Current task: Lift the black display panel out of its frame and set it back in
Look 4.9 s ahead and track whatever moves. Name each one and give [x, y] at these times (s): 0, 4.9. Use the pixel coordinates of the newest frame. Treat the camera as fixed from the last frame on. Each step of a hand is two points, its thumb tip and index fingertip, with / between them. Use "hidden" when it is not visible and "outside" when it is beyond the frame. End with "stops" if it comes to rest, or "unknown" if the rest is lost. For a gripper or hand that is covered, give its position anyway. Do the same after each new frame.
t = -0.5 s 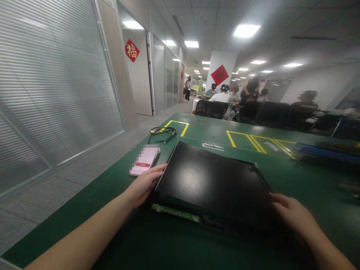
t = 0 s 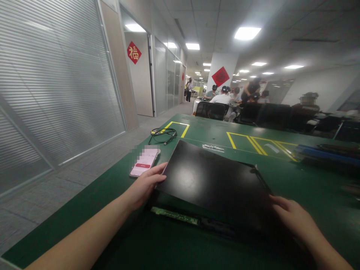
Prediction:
left hand: [169, 177]/[174, 163] [174, 188]/[180, 178]

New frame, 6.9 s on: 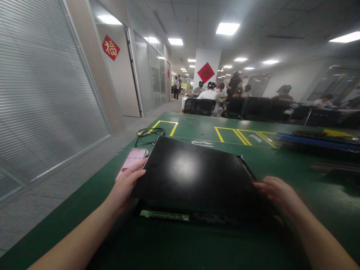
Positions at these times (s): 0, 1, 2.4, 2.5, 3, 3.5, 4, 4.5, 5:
black display panel: [198, 174] [203, 178] [203, 180] [203, 180] [203, 179] [203, 181] stops
left hand: [150, 170]/[152, 159] [156, 177]/[157, 165] [160, 178]/[161, 164] [160, 178]/[161, 165] [159, 178]/[160, 164] [160, 180]/[159, 169] [159, 184]/[161, 173] [160, 182]/[161, 175] [160, 184]/[160, 172]
right hand: [261, 180]/[263, 181] [259, 182]/[260, 186] stops

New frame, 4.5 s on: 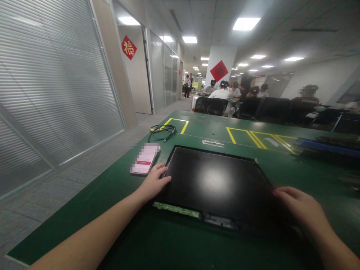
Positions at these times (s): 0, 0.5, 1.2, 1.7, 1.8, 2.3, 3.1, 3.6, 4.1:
left hand: [170, 177]/[172, 171] [171, 179]/[170, 167] [165, 201]/[176, 187] [165, 199]/[177, 192] [165, 199]/[177, 194] [165, 200]/[175, 195] [162, 180]/[169, 177] stops

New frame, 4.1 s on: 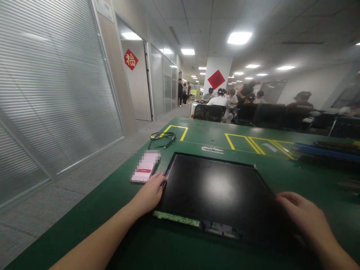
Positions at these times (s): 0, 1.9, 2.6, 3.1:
black display panel: [215, 190] [215, 187] [215, 180] [216, 178]
left hand: [161, 187]/[169, 183] [172, 180]/[173, 176] [171, 181]/[174, 171] [172, 181]/[176, 166]

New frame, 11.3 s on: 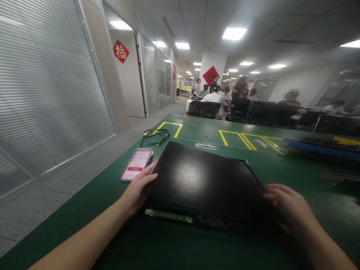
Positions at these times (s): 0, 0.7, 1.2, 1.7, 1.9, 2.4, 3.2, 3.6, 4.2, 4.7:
right hand: [268, 187]/[267, 187] [268, 190]/[265, 191] [267, 190]/[264, 193] [267, 190]/[263, 194] [266, 191]/[263, 194] [267, 191]/[264, 195] stops

